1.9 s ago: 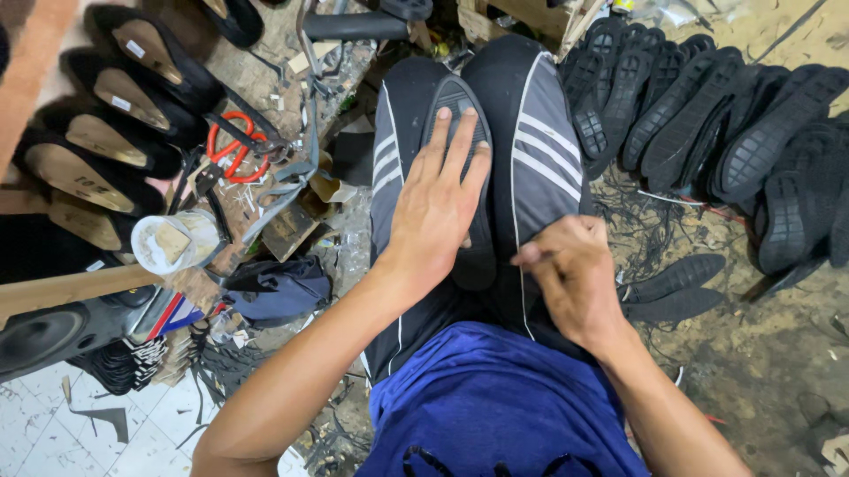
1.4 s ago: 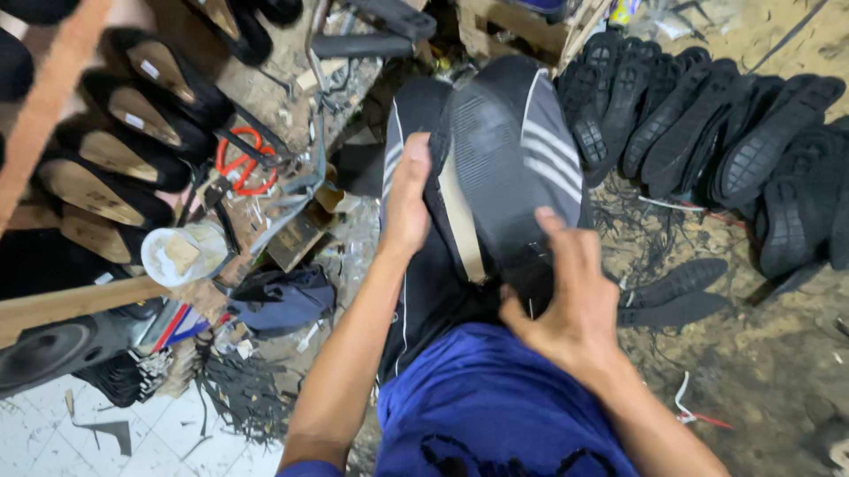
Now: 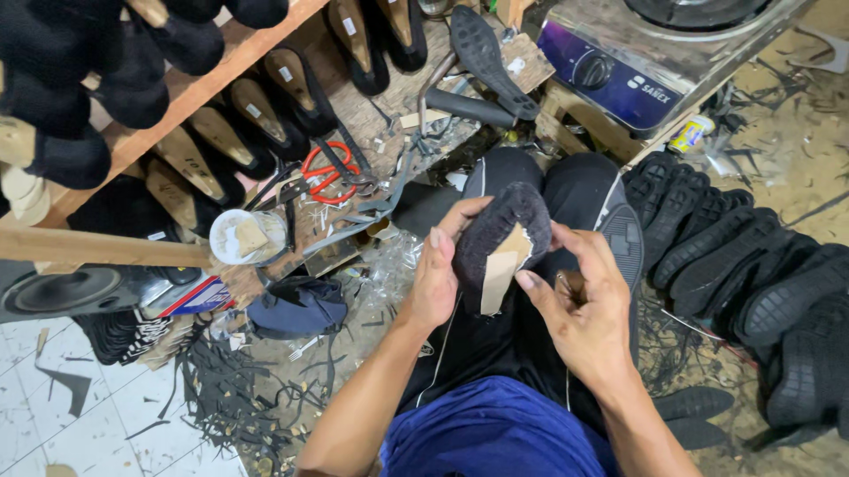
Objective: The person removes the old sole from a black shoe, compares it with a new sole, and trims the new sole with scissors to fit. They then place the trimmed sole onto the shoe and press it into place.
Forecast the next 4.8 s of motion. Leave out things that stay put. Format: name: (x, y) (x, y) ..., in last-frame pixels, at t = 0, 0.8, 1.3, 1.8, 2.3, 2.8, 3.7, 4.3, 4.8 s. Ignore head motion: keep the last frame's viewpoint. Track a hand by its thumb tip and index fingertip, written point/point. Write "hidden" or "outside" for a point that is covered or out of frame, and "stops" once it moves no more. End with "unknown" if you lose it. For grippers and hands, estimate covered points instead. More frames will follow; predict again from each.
black shoe on a wooden last: (503, 249) (566, 251) (558, 242) (463, 243) (467, 239) (463, 215) (600, 212) (596, 223) (575, 229)
black rubber sole: (618, 265) (618, 265) (618, 265) (611, 298) (570, 302) (499, 262) hidden hidden hidden
left hand: (439, 231)/(497, 202) (531, 254)/(548, 223) (548, 280)/(545, 207) (469, 255)/(457, 213) (468, 234)/(461, 186) (486, 239)/(477, 177) (620, 188)/(583, 140) (547, 180)/(580, 162) (510, 184)/(562, 166)
right hand: (527, 276)/(551, 228) (582, 268)/(590, 222) (568, 254)/(582, 216) (595, 286)/(646, 268) (601, 300)/(603, 289) (538, 270)/(533, 267) (554, 304)/(590, 259) (555, 313)/(630, 272) (565, 313)/(634, 272)

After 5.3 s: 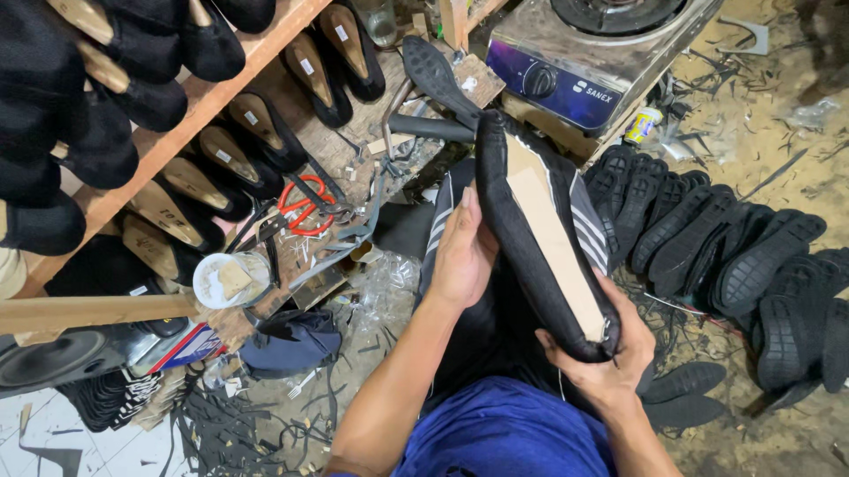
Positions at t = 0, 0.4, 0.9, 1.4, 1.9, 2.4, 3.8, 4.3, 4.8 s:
black shoe on a wooden last: (545, 238) (546, 245) (528, 246) (511, 246) (487, 251) (490, 252) (506, 251) stops
thin marking pen: hidden (633, 352) (606, 362) (581, 372) (557, 381) (565, 378) (599, 354) (606, 351) (594, 367)
left hand: (465, 197)/(498, 169) (459, 197)/(487, 175) (444, 203)/(476, 179) (431, 205)/(469, 180) (418, 203)/(478, 175) (414, 208)/(457, 184) (433, 207)/(451, 180) (465, 221)/(451, 174) (537, 313)/(456, 185)
right hand: (545, 333)/(599, 274) (553, 330)/(600, 268) (533, 333)/(590, 270) (518, 335)/(571, 282) (526, 356)/(554, 311) (506, 342)/(569, 306) (518, 347)/(571, 292) (528, 348)/(571, 299) (521, 341)/(579, 304)

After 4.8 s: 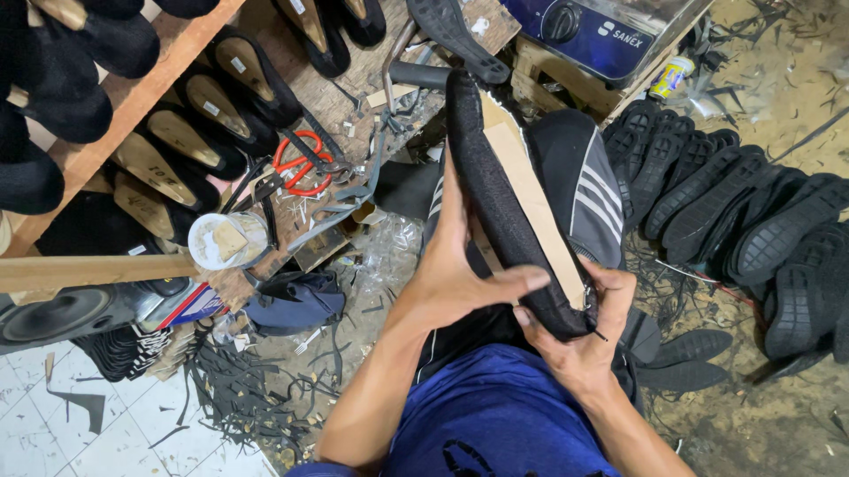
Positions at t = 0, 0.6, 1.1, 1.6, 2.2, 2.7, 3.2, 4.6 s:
black shoe on a wooden last: (517, 208) (470, 174) (432, 175) (429, 170) (320, 71) (309, 64) (299, 59) (299, 59)
black rubber sole: hidden (573, 269) (593, 280) (609, 260) (581, 227) (583, 224) (596, 217) (520, 175)
thin marking pen: (600, 335) (618, 294) (630, 267) (669, 248) (639, 239) (619, 233) hidden hidden
left hand: (542, 279)/(459, 137) (434, 153)/(442, 131) (368, 165)/(401, 139) (410, 166)/(400, 135) (277, 2)/(267, 9) outside (512, 158)/(521, 139) (469, 184)/(451, 158)
right hand: (524, 307)/(588, 270) (554, 293)/(589, 230) (582, 299)/(634, 253) (629, 265)/(632, 260) (586, 236)/(614, 221) (587, 223)/(620, 211) (621, 233)/(634, 223) (599, 144)/(634, 116)

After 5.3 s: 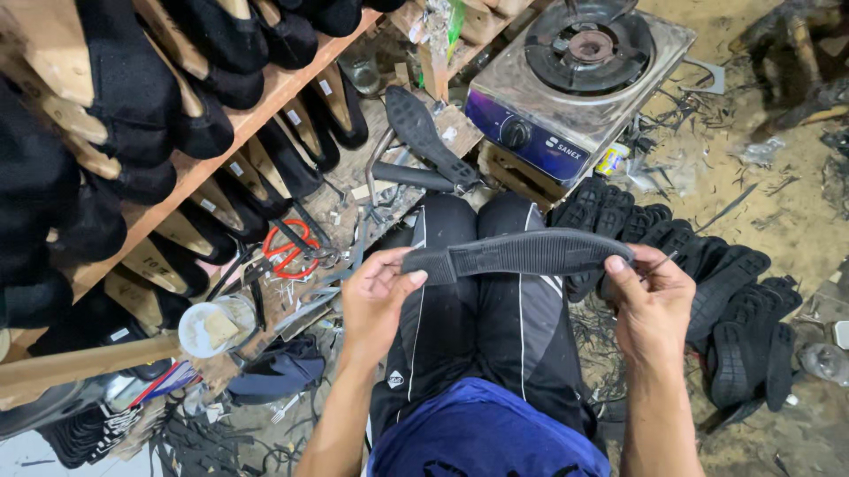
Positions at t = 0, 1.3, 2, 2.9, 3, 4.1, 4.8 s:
black rubber sole: (517, 254) (309, 291) (225, 335) (243, 347) (242, 347) (380, 236) (387, 244)
red-handled scissors: (275, 258) (275, 258) (275, 258) (250, 265) (256, 267) (510, 324) (514, 322)
thin marking pen: (655, 265) (394, 231) (336, 203) (336, 203) (336, 203) hidden hidden
left hand: (420, 277)/(414, 251) (332, 310)/(314, 290) (240, 338)/(207, 328) (244, 354)/(222, 347) (242, 355)/(220, 348) (407, 266)/(356, 206) (414, 275)/(364, 219)
right hand: (611, 264)/(620, 251) (376, 241)/(367, 230) (303, 260)/(278, 251) (273, 266)/(276, 253) (274, 272)/(276, 259) (495, 362)/(537, 314) (496, 359)/(531, 310)

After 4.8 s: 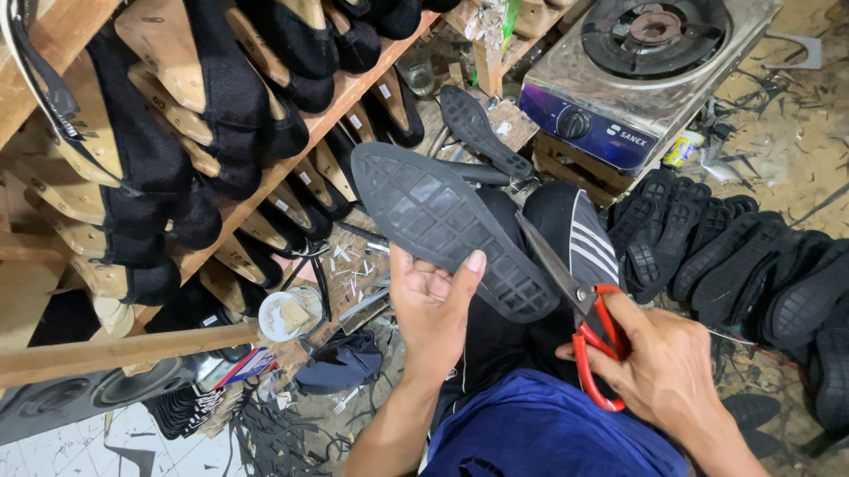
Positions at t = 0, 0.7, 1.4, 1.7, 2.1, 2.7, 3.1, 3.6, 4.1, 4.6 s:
black rubber sole: (451, 229) (456, 230) (487, 239) (558, 272) (546, 279) (512, 298) (505, 305) (489, 305) (487, 306) (483, 315)
red-handled scissors: (581, 309) (578, 301) (609, 283) (660, 206) (647, 233) (651, 291) (646, 290) (654, 297) stops
left hand: (478, 258)/(429, 206) (479, 263)/(453, 222) (498, 280)/(489, 237) (560, 336)/(563, 306) (548, 275)/(550, 250) (523, 289)/(527, 245) (511, 295)/(524, 255) (491, 296)/(511, 259) (487, 298)/(508, 261) (482, 308)/(508, 271)
right hand: (561, 348)/(598, 299) (554, 345)/(595, 298) (585, 315)/(585, 295) (595, 263)/(612, 230) (596, 275)/(607, 260) (652, 328)/(699, 286) (648, 334)/(699, 288) (669, 342)/(707, 286) (667, 343)/(705, 292) (674, 341)/(708, 288)

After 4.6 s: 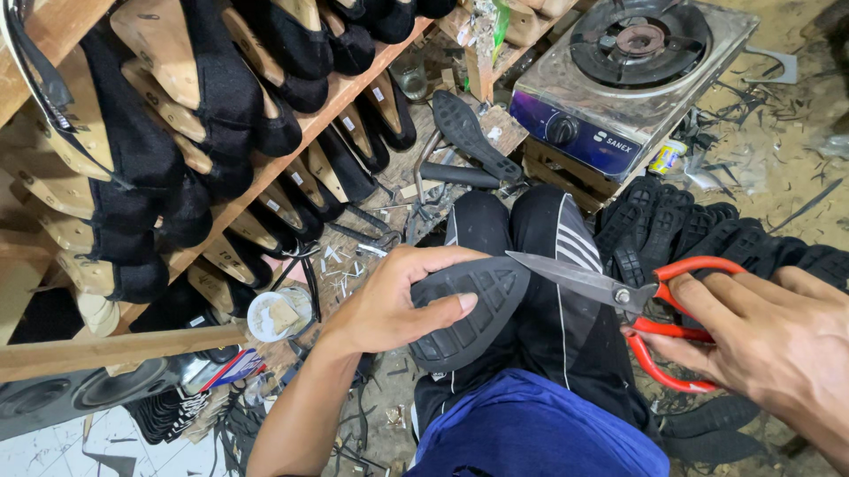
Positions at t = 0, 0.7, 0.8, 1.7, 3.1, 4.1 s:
black rubber sole: (468, 311) (485, 292) (485, 292) (479, 297) (468, 309) (468, 315)
red-handled scissors: (630, 299) (619, 283) (619, 283) (626, 288) (628, 297) (624, 301)
left hand: (468, 304)/(493, 269) (489, 286)/(498, 245) (489, 286)/(498, 246) (480, 290)/(494, 249) (468, 303)/(494, 267) (471, 311)/(499, 273)
right hand: (654, 339)/(685, 288) (628, 326)/(669, 278) (627, 327)/(669, 279) (644, 336)/(679, 284) (653, 337)/(678, 282) (652, 337)/(671, 284)

